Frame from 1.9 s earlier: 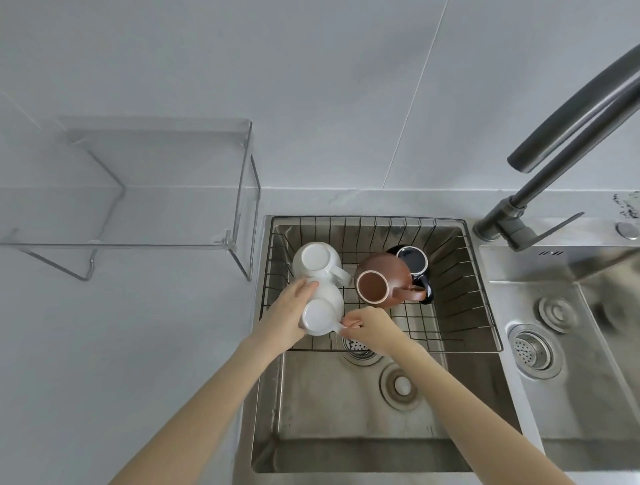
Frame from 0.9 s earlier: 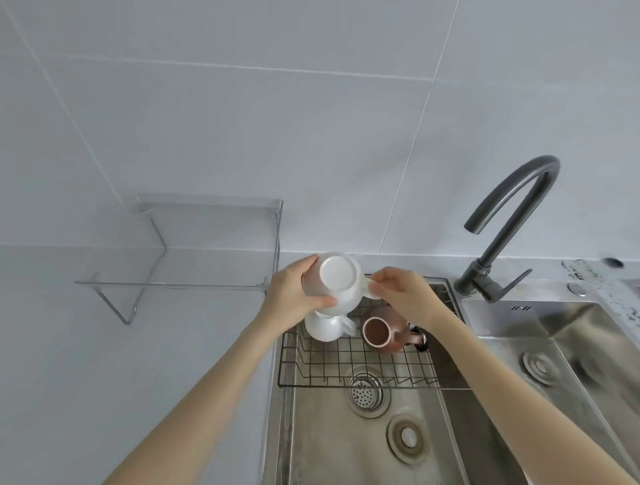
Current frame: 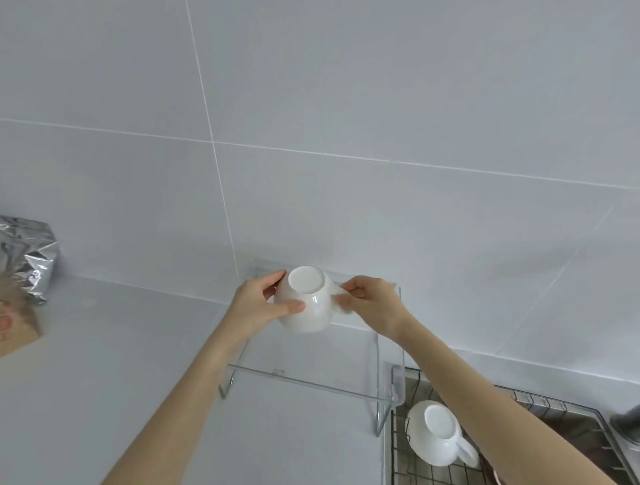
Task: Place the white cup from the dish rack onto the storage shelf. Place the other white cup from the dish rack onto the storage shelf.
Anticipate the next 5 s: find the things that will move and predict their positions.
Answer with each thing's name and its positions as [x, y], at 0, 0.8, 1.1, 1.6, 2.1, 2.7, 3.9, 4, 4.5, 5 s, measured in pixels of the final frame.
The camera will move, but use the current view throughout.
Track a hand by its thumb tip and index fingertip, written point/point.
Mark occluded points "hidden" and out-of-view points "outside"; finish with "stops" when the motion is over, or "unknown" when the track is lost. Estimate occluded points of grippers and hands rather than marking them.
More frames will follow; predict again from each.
white cup: [306, 299] [272, 286] [270, 285] [276, 283] [269, 282] stops
white cup: [434, 433] [434, 433] [434, 433] [434, 433] [434, 433] [440, 432] [448, 407] [454, 400] [445, 338] [313, 324]
left hand: [308, 308]/[301, 279] [281, 292]/[270, 269] [278, 293]/[269, 269] [283, 290]/[263, 256] [458, 383]/[445, 339] [447, 452]/[435, 400] [463, 433]/[436, 377] [470, 425]/[441, 368] [463, 363]/[437, 308] [326, 342]/[307, 304]
right hand: [336, 297]/[337, 297] [294, 280]/[296, 280] [293, 280]/[293, 280] [327, 279]/[322, 274] [456, 347]/[449, 346] [473, 436]/[465, 422] [478, 421]/[478, 411] [484, 413]/[484, 404] [477, 352]/[484, 347] [340, 330]/[343, 327]

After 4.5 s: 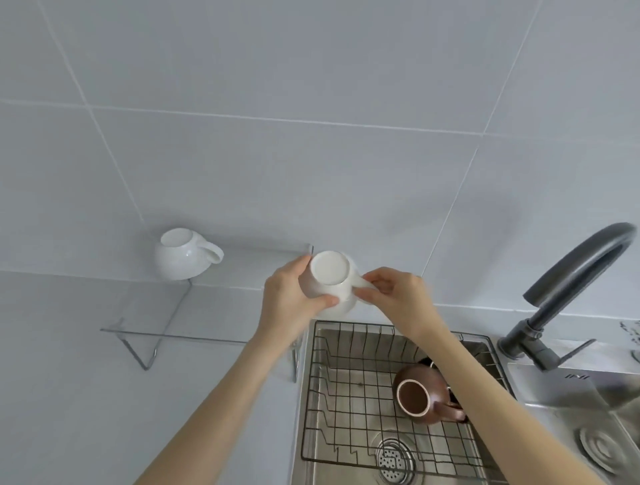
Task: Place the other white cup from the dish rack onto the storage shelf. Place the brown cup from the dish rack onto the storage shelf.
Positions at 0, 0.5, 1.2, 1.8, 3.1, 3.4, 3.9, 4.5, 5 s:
white cup: [331, 283] [209, 283] [160, 302] [157, 301] [151, 303] stops
brown cup: [420, 393] [420, 393] [420, 393] [420, 393] [422, 392] [418, 392] [416, 391] [374, 308] [284, 255]
left hand: [340, 301]/[321, 257] [213, 297]/[195, 263] [161, 310]/[141, 285] [158, 305]/[134, 281] [408, 415]/[401, 362] [414, 423]/[401, 368] [413, 425]/[398, 365] [378, 342]/[355, 280] [282, 268]/[263, 229]
right hand: [355, 291]/[358, 286] [231, 285]/[234, 283] [179, 294]/[182, 292] [175, 292]/[177, 285] [448, 405]/[442, 393] [441, 415]/[442, 403] [440, 411]/[441, 405] [409, 319]/[406, 312] [316, 252]/[313, 253]

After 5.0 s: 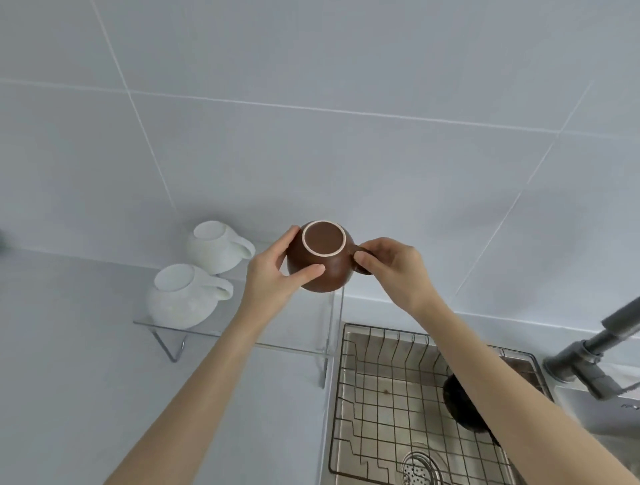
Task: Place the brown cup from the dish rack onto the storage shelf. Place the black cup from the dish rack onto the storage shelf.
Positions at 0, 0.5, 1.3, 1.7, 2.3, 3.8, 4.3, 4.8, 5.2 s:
brown cup: [321, 256] [295, 254] [292, 259] [301, 257] [292, 256] stops
black cup: [465, 402] [465, 402] [465, 402] [465, 402] [465, 402] [475, 369] [404, 296] [287, 293] [275, 305]
left hand: [320, 271]/[300, 227] [291, 260]/[280, 233] [290, 262]/[283, 243] [295, 259]/[290, 230] [452, 405]/[445, 354] [477, 394]/[464, 345] [412, 322]/[390, 268] [300, 316]/[277, 269] [285, 328]/[266, 282]
right hand: [357, 255]/[354, 257] [321, 253]/[320, 255] [317, 253]/[316, 257] [337, 253]/[331, 237] [505, 380]/[495, 369] [497, 388]/[504, 388] [435, 307]/[436, 305] [321, 295]/[324, 293] [307, 305]/[308, 302]

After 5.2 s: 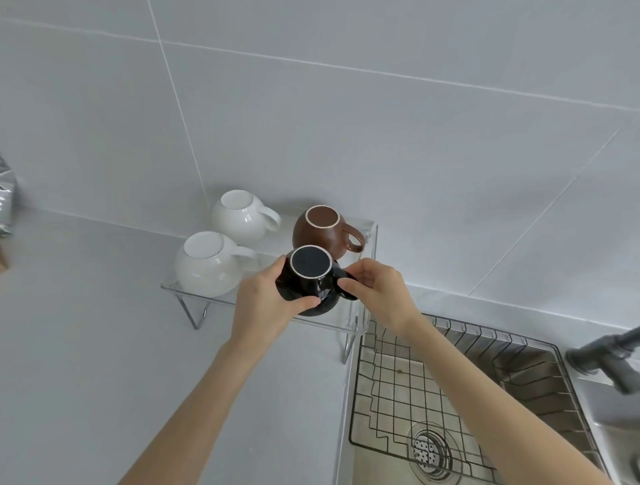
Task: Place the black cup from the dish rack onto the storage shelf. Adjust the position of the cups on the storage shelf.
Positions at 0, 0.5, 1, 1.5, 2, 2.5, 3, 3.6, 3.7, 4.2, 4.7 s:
left hand: [319, 304]/[301, 256] [319, 306]/[292, 258] [315, 305]/[298, 258] [317, 229]/[304, 207] [330, 229]/[321, 209] [331, 229]/[312, 204] [287, 212]/[279, 187] [206, 279]/[190, 239] [204, 279]/[192, 238] [196, 279]/[192, 235] [194, 279]/[192, 236]
right hand: [341, 283]/[342, 279] [340, 288]/[340, 274] [353, 291]/[348, 276] [370, 240]/[368, 226] [364, 240]/[357, 236] [366, 240]/[358, 234] [356, 232]/[349, 215] [256, 263]/[244, 247] [260, 264]/[247, 253] [262, 266]/[248, 263] [262, 266]/[246, 259]

